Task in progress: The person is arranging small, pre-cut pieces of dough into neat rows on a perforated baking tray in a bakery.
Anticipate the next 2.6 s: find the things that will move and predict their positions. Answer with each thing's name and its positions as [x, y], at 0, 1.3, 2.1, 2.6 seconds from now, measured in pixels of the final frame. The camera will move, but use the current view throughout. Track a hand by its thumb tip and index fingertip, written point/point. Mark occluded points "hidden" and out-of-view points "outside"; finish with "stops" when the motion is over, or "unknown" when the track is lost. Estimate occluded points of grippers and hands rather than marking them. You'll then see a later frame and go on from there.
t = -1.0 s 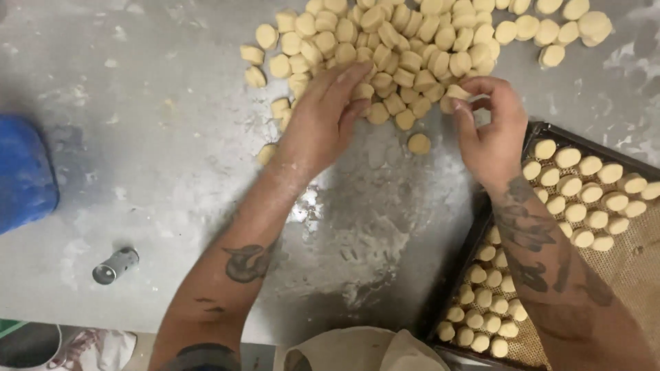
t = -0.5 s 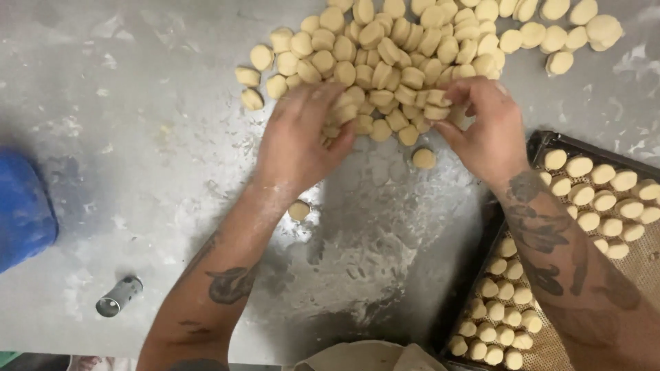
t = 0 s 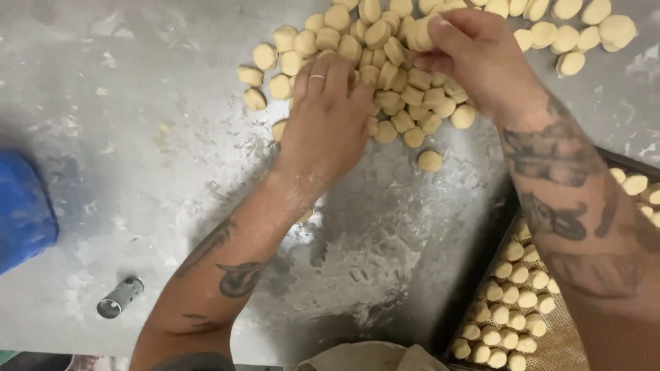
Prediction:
handful of round dough pieces: [363, 103] [613, 289] [589, 297] [584, 288]
handful of round dough pieces: [421, 33] [620, 288] [609, 304] [616, 300]
left hand: [362, 112]/[359, 93] [604, 298]/[631, 280] [588, 309]/[594, 293] [581, 297]/[585, 293]
right hand: [428, 28]/[423, 50] [605, 290]/[627, 277] [597, 304]/[616, 291] [610, 307]/[623, 300]

